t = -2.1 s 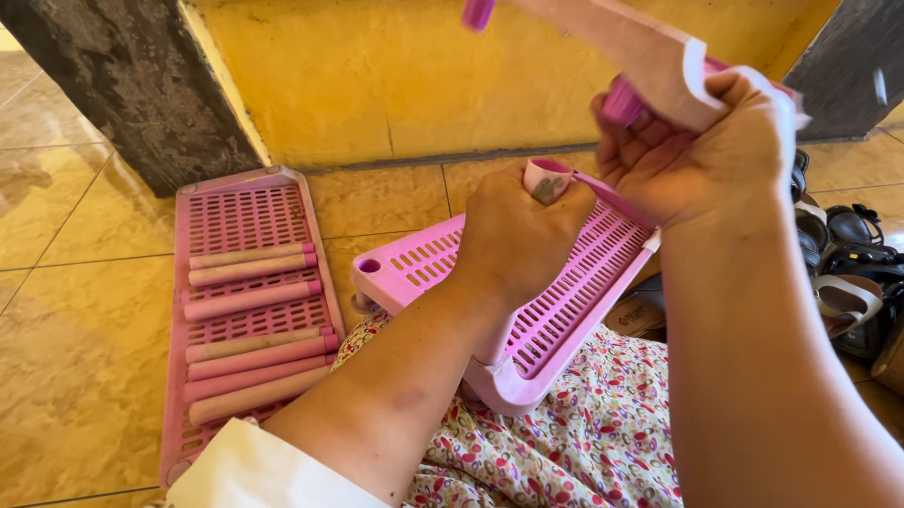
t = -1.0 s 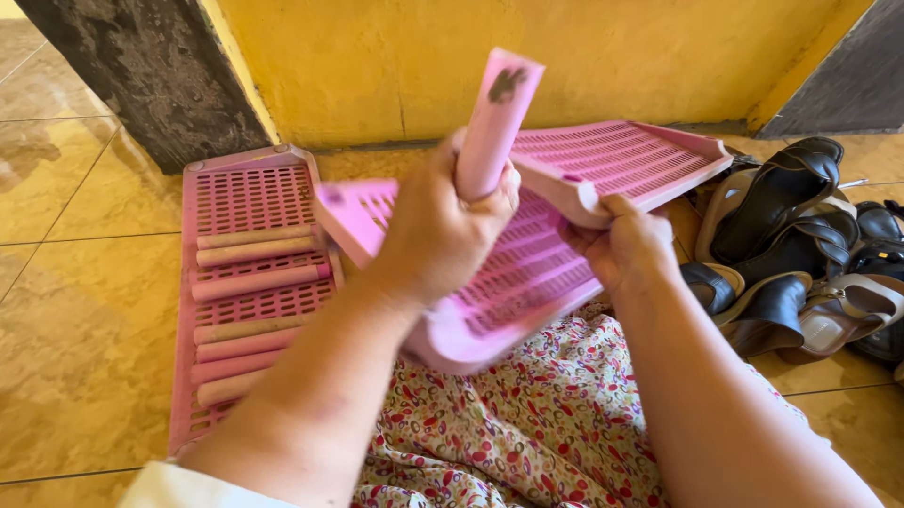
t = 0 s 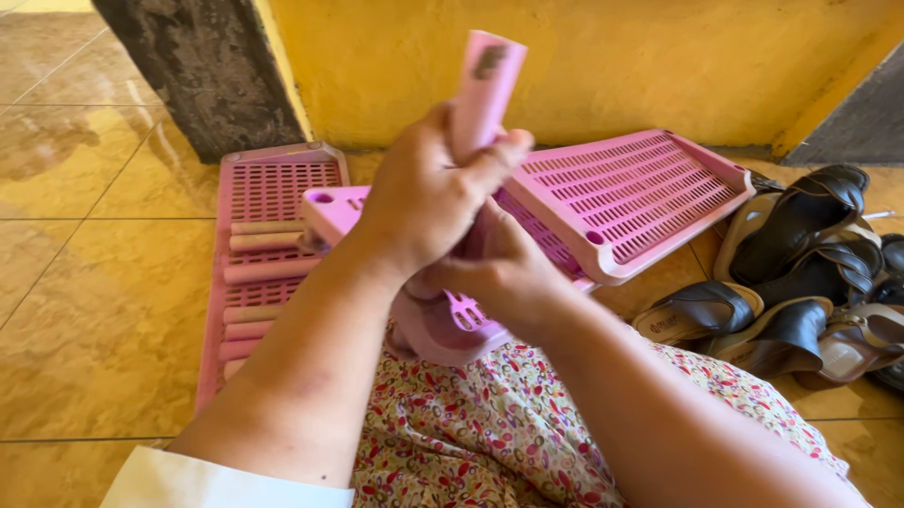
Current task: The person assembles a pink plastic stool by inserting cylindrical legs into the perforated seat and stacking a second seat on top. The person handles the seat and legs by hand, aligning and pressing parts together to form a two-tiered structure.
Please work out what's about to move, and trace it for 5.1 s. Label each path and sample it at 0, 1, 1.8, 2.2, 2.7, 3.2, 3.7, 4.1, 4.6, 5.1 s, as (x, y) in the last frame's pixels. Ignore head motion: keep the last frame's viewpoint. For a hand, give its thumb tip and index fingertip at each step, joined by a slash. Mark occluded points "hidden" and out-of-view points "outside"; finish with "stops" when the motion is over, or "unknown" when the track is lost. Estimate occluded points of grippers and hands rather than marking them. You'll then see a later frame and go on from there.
pink perforated shelf panel: (621, 198) (621, 198) (621, 198) (621, 198) (621, 198) (621, 198) (621, 198) (621, 198) (621, 198) (597, 192)
pink perforated shelf panel with taped edge: (452, 261) (435, 213) (436, 202) (455, 203) (458, 232) (426, 237) stops
pink tube leg with dark smudge: (470, 141) (505, 130) (497, 122) (545, 209) (514, 258) (492, 263) (263, 319) (252, 300) (243, 269) (289, 266)
left hand: (514, 135)/(497, 140) (432, 209)/(430, 229) (437, 218)/(436, 228) (417, 199)/(428, 208) (435, 244)/(432, 249) (467, 277)/(473, 221) (232, 334)/(264, 308) (229, 311)/(245, 296) (321, 278)/(316, 263) (511, 239)/(502, 235)
right hand: (432, 281)/(425, 197) (480, 83)/(491, 127) (480, 123)/(482, 164) (520, 213)/(522, 231) (495, 264)/(499, 272) (487, 272)/(478, 251) (306, 315)/(304, 300) (296, 306)/(295, 293) (336, 275)/(329, 266) (579, 251)/(619, 252)

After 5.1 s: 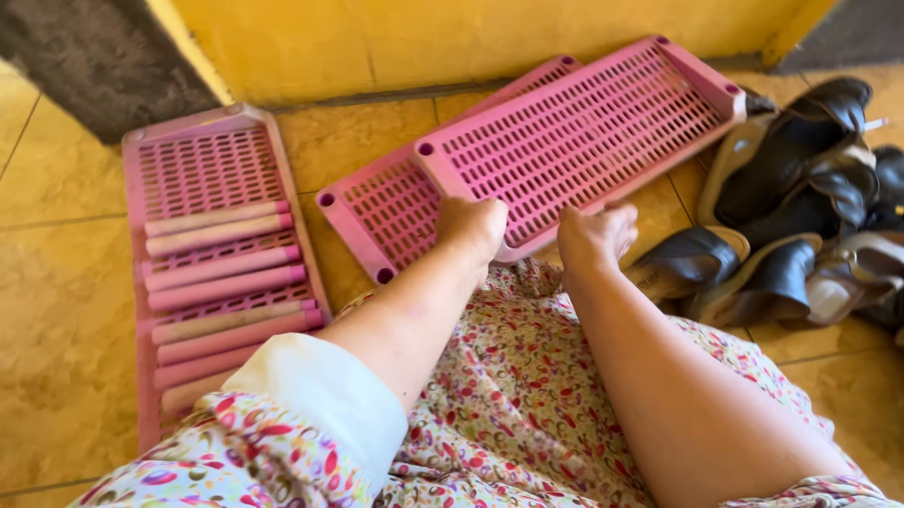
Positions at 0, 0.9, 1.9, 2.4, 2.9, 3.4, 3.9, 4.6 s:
pink perforated shelf panel: (579, 138) (587, 111) outside (893, 193) (771, 198) stops
pink perforated shelf panel with taped edge: (395, 212) (395, 212) (395, 212) (395, 212) (488, 168) (486, 174) (495, 131) (483, 164)
left hand: (494, 214)/(483, 207) (491, 193)/(498, 197) (662, 246)/(607, 208) (605, 248)/(594, 238) (419, 206)/(414, 205) (391, 233)/(379, 254) (349, 206)/(321, 224) (415, 198)/(428, 202)
right hand: (569, 213)/(612, 208) (554, 217)/(555, 209) (714, 211)/(730, 192) (729, 234)/(732, 229) (568, 232)/(556, 237) (525, 208)/(524, 210) (516, 132)/(510, 139) (663, 201)/(635, 193)

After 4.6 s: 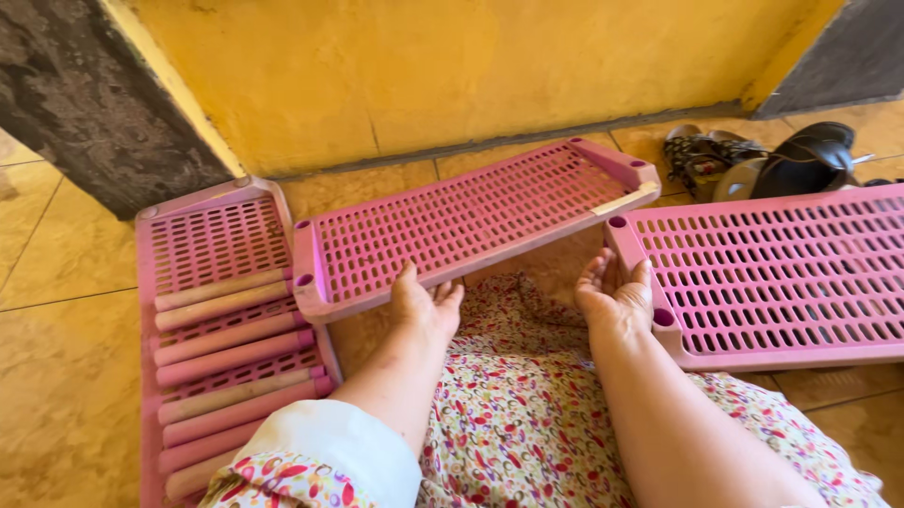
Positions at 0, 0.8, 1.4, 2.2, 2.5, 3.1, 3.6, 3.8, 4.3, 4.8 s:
pink perforated shelf panel with taped edge: (473, 226) (477, 242) (494, 228) (491, 237) (492, 234) (488, 267) stops
faded peach-pink tube leg: (198, 476) (198, 476) (198, 476) (198, 476) (198, 476) (198, 476) (198, 476) (198, 476) (198, 451) (197, 452)
left hand: (407, 262)/(420, 264) (420, 281)/(413, 289) (424, 273)/(427, 277) (477, 331)/(462, 314) (472, 321)/(451, 291) (432, 288)/(431, 276) (256, 427)/(191, 467) (259, 419)/(165, 485) (244, 426)/(177, 455) (232, 423)/(188, 449)
right hand: (655, 257)/(627, 250) (608, 264)/(600, 271) (601, 267)/(588, 268) (526, 357)/(533, 355) (520, 323)/(513, 280) (477, 301)/(478, 275) (281, 425)/(280, 391) (278, 456)/(266, 405) (270, 440)/(263, 389) (268, 450)/(278, 417)

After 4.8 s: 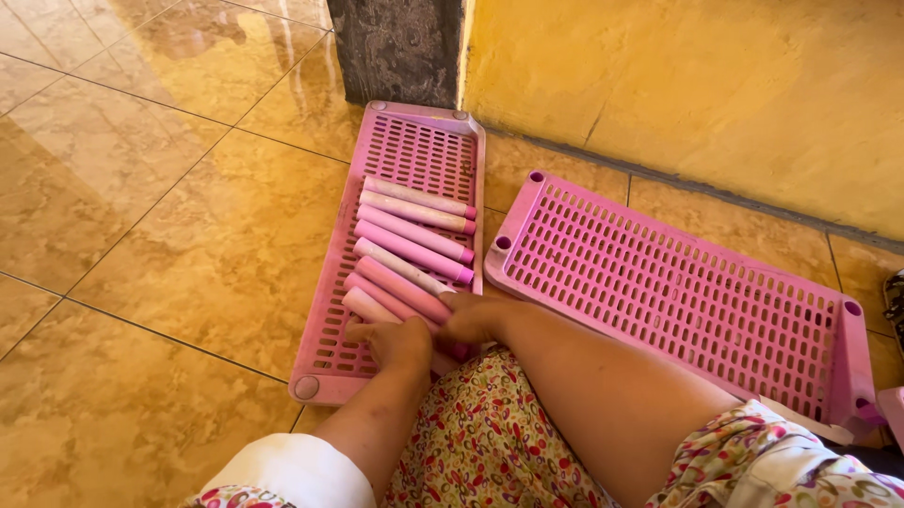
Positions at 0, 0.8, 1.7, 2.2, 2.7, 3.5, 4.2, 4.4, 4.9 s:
pink perforated shelf panel with taped edge: (678, 299) (678, 299) (678, 299) (678, 299) (679, 272) (676, 282) (850, 306) stops
pink tube leg: hidden hidden hidden hidden hidden hidden outside outside (894, 356)
bunch of pink tube legs: (400, 292) (403, 279) (416, 280) (714, 275) (710, 296) (716, 300) (735, 317) stops
pink tube leg: (415, 234) (410, 236) (453, 228) (556, 265) stops
faded peach-pink tube leg: (379, 312) (386, 298) (393, 283) (556, 310) stops
left hand: (417, 304)/(367, 305) (427, 266)/(399, 270) (433, 268)/(433, 272) (769, 267)/(764, 278) (760, 291)/(739, 297) (761, 297)/(748, 305) (778, 311)/(771, 321) stops
right hand: (430, 342)/(435, 319) (447, 277)/(452, 264) (465, 297)/(477, 271) (706, 347)/(698, 301) (751, 360)/(751, 364) (743, 348)/(736, 359) outside (901, 374)/outside (855, 360)/(891, 367)

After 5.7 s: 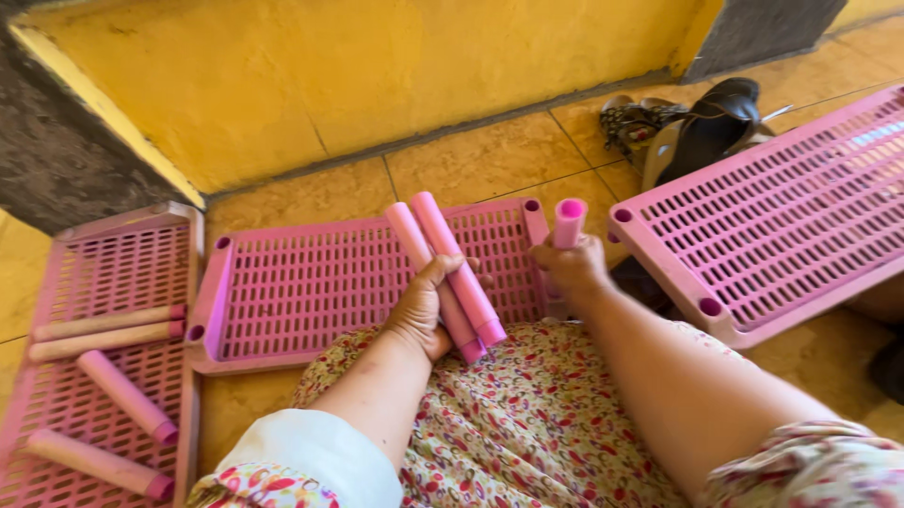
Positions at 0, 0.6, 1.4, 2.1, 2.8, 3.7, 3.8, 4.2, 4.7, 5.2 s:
pink tube leg with dark smudge: hidden hidden hidden hidden hidden (486, 297) (484, 293) (558, 179) (616, 173) (579, 161)
pink tube leg: (565, 247) (570, 251) (588, 248) (591, 258) (591, 265) (585, 252) stops
bunch of pink tube legs: (445, 278) (450, 280) (453, 288) (466, 307) (462, 308) (460, 289) (456, 284) (430, 266) (431, 275) (439, 271)
left hand: (459, 259)/(473, 265) (463, 262)/(475, 268) (473, 274)/(472, 281) (488, 294)/(485, 309) (484, 299)/(482, 314) (460, 277)/(486, 272) (453, 279)/(480, 271) (430, 247)/(453, 248) (441, 258)/(452, 261) (449, 256)/(460, 258)
right hand: (532, 252)/(545, 254) (548, 224)/(563, 229) (588, 234)/(594, 229) (574, 206)/(582, 222) (589, 205)/(595, 223) (488, 245)/(477, 240) (488, 259)/(475, 254) (561, 172)/(562, 164) (602, 163)/(610, 171) (561, 166)/(578, 170)

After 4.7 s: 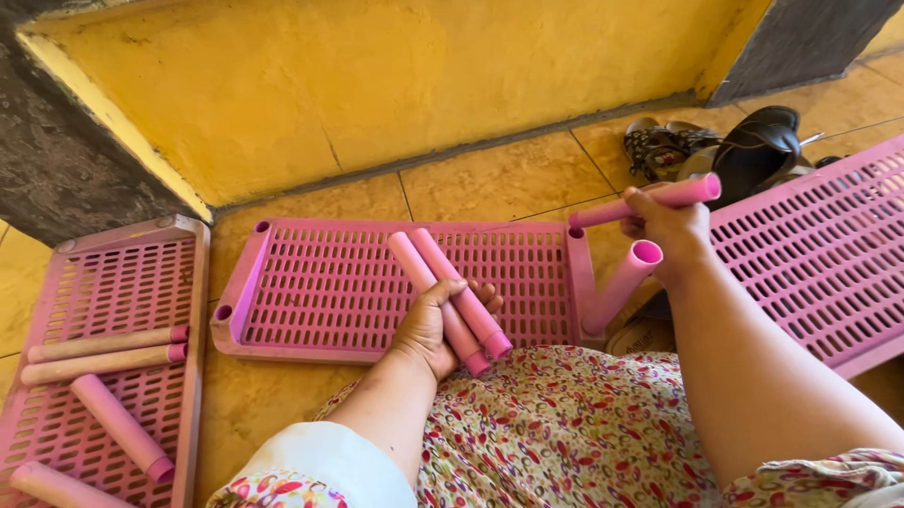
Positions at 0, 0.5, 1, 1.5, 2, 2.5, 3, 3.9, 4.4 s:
pink perforated shelf panel with taped edge: (407, 289) (407, 289) (407, 289) (414, 271) (387, 280) (394, 286) stops
pink tube leg with dark smudge: (646, 202) (605, 186) (601, 191) (601, 191) (589, 234) (595, 238) (592, 238) (581, 254) (581, 250)
bunch of pink tube legs: (449, 301) (457, 295) (460, 299) (460, 300) (511, 312) (545, 308) (544, 309) (538, 311) (515, 312)
left hand: (461, 283)/(472, 287) (468, 281)/(479, 283) (472, 282)/(482, 286) (473, 288)/(486, 290) (532, 327)/(545, 319) (583, 334)/(590, 309) (590, 333)/(588, 320) (584, 333)/(581, 323) (565, 327)/(560, 320)
right hand: (632, 191)/(639, 198) (587, 190)/(603, 195) (577, 181)/(587, 181) (576, 161)/(581, 173) (562, 197)/(568, 217) (570, 223)/(578, 220) (570, 200)/(589, 217) (576, 188)/(581, 212) (579, 203)/(581, 202)

